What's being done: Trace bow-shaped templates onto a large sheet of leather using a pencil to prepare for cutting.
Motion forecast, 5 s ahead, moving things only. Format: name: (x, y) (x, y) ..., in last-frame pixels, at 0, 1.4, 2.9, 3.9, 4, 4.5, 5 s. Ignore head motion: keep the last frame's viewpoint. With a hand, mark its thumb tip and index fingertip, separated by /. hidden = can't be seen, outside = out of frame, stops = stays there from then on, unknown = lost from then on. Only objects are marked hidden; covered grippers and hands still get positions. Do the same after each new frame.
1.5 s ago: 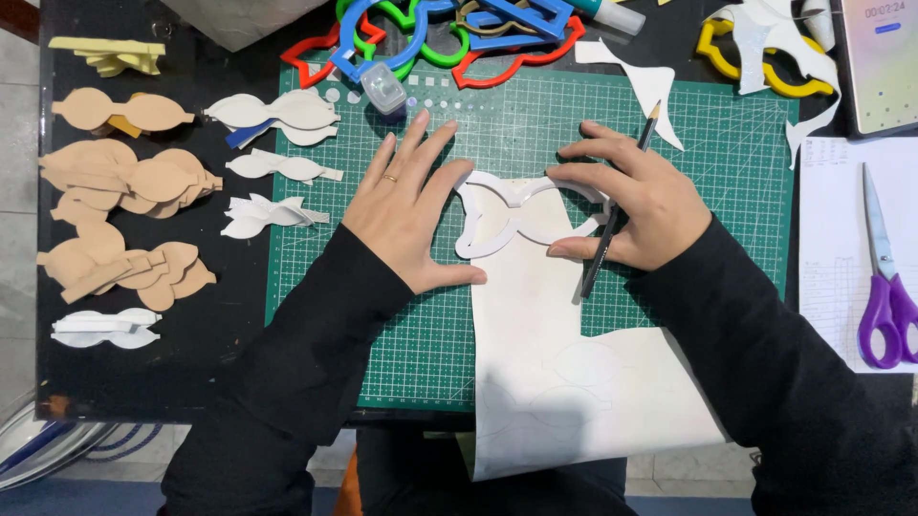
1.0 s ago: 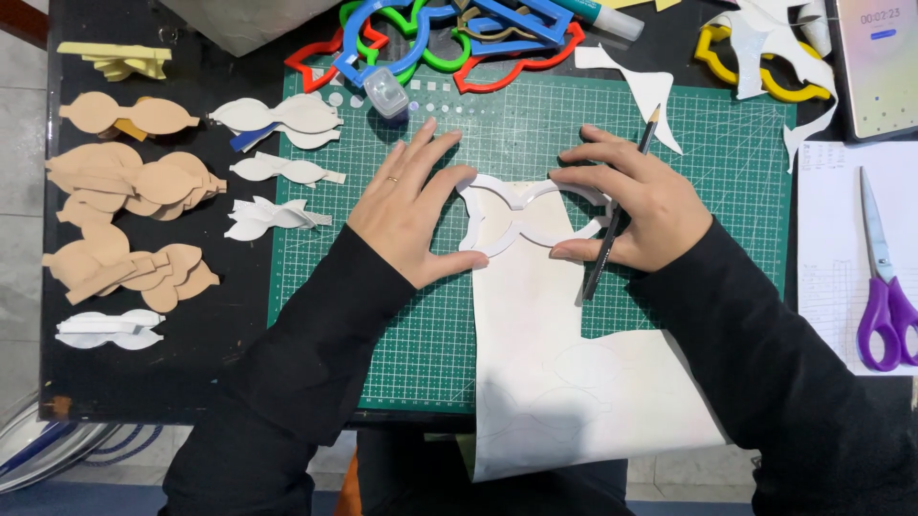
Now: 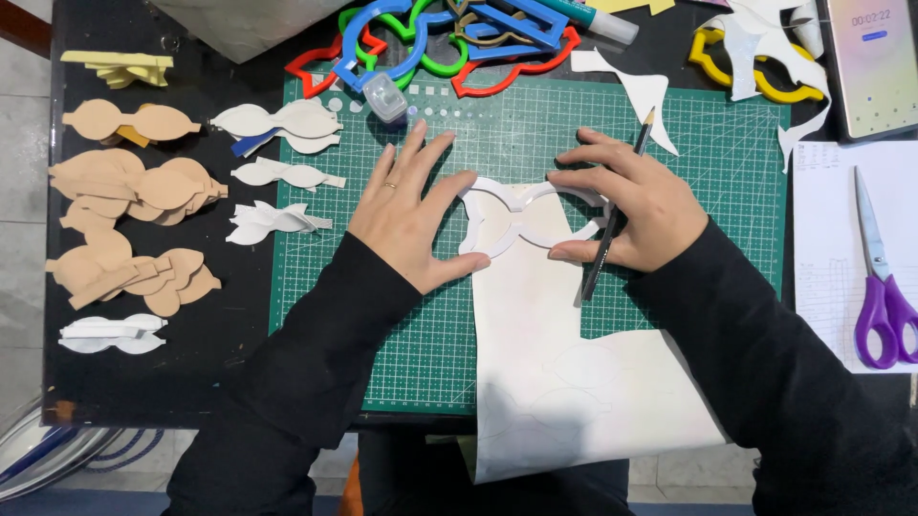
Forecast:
white bow-shaped plastic template: (529, 218) (529, 216) (521, 214) (487, 227) (489, 227) (501, 214) (502, 215)
black pencil: (617, 206) (652, 173) (607, 260) (566, 208) (568, 204) (595, 193) (597, 189)
right hand: (557, 260)/(555, 181) (552, 192)/(580, 182) (517, 215)/(568, 247) (480, 198)/(500, 193) (481, 195)/(503, 191) (501, 202)/(526, 200) (502, 203)/(529, 199)

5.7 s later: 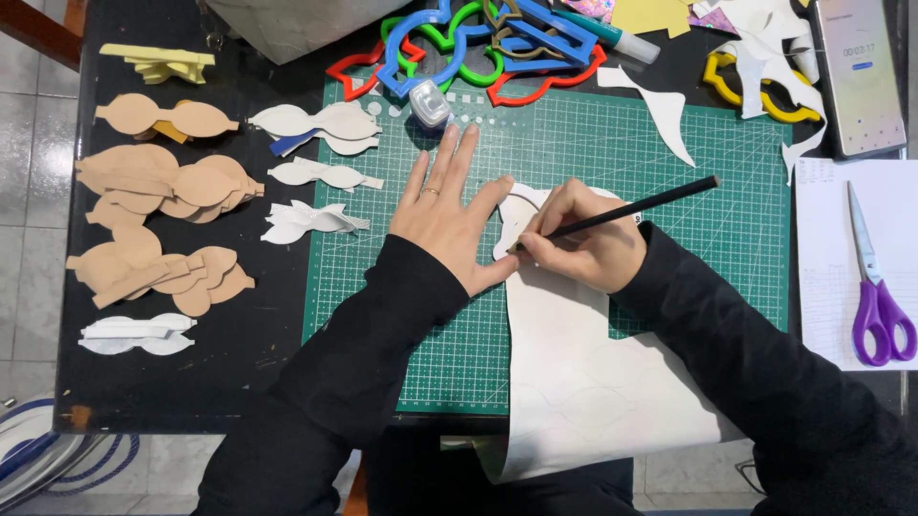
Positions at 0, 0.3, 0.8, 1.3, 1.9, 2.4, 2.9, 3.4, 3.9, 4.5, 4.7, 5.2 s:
white bow-shaped plastic template: (531, 212) (523, 216) (551, 225) (553, 224) (554, 225) (556, 226) (564, 228) (562, 228) (614, 254) (606, 256) (606, 255) (581, 220)
black pencil: (614, 215) (599, 185) (598, 136) (605, 133) (622, 131) (653, 126) (646, 264) (631, 253) (695, 338) (601, 186) (575, 185) (616, 187)
left hand: (518, 259)/(507, 186) (520, 261)/(508, 184) (522, 262)/(510, 183) (522, 262)/(510, 182) (521, 262)/(509, 182) (522, 262)/(510, 181) (520, 264)/(507, 184) (540, 369)/(553, 327) (539, 380)/(549, 325) (544, 377)/(542, 309) (542, 380)/(542, 305) (537, 375)/(538, 301)
right hand: (527, 239)/(550, 232) (523, 239)/(542, 224) (539, 210)/(559, 194) (542, 201)/(563, 188) (553, 196)/(576, 185) (574, 178)/(597, 168) (590, 260)/(596, 194) (573, 265)/(593, 191) (646, 317)/(682, 268) (587, 210)/(544, 218) (568, 209)/(535, 218) (588, 178)/(545, 188)

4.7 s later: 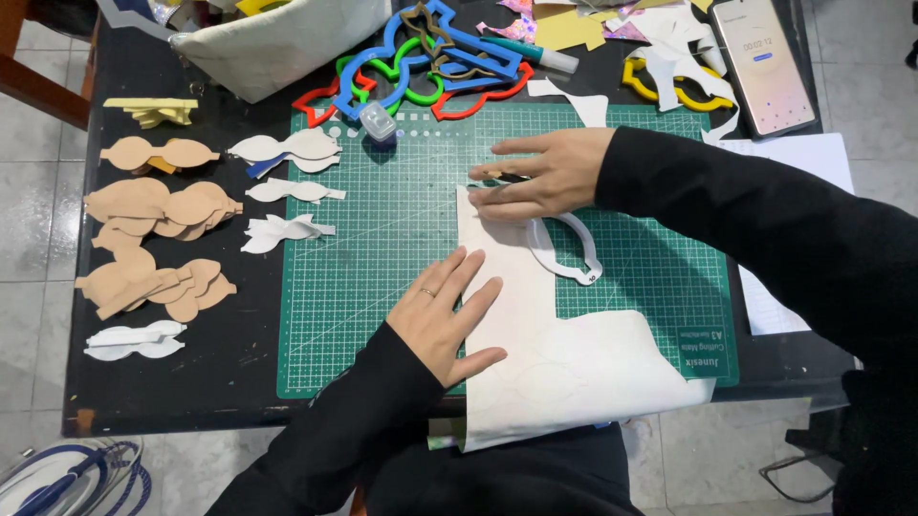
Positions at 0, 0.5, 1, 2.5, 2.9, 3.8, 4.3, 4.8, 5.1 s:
white bow-shaped plastic template: (551, 234) (531, 212) (548, 229) (490, 213) (493, 217) (495, 218) (499, 230) stops
black pencil: (514, 176) (555, 179) (610, 171) (581, 236) (578, 237) (581, 235) stops
left hand: (510, 354)/(500, 284) (506, 352)/(497, 282) (507, 351)/(498, 280) (498, 296)/(469, 270) (493, 240)/(480, 194) (490, 249)/(478, 191) (510, 281)/(493, 180) (506, 280)/(481, 203) (499, 251)/(479, 207)
right hand: (511, 198)/(485, 210) (532, 176)/(494, 186) (581, 171)/(572, 152) (534, 253)/(536, 175) (532, 251)/(534, 170) (534, 251)/(536, 171) (535, 267)/(540, 183) (547, 272)/(542, 193) (546, 268)/(544, 189)

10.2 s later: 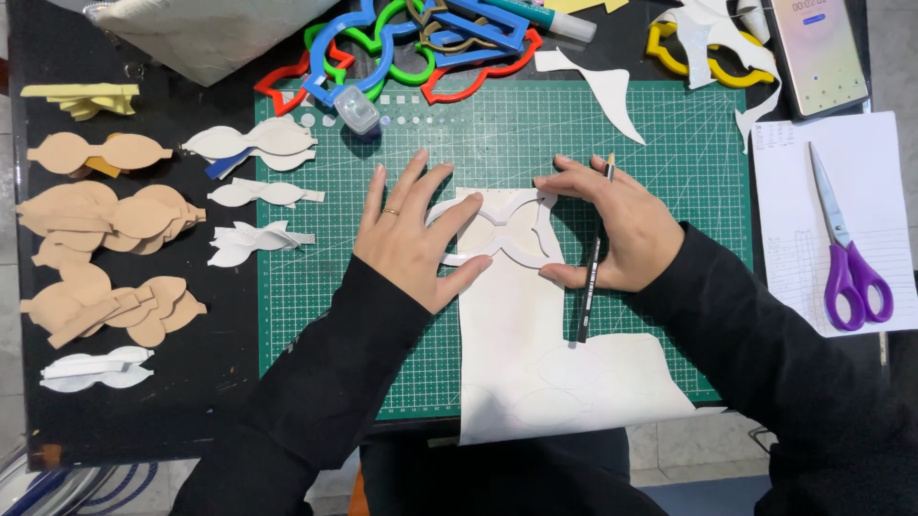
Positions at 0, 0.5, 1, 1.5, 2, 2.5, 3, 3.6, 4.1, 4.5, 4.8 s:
left hand: (491, 257)/(478, 204) (494, 259)/(476, 207) (495, 261)/(475, 210) (496, 262)/(476, 207) (499, 269)/(477, 213) (498, 269)/(475, 213) (495, 264)/(479, 207) (493, 265)/(478, 208) (500, 278)/(477, 210) (498, 268)/(481, 212) (496, 269)/(479, 215)

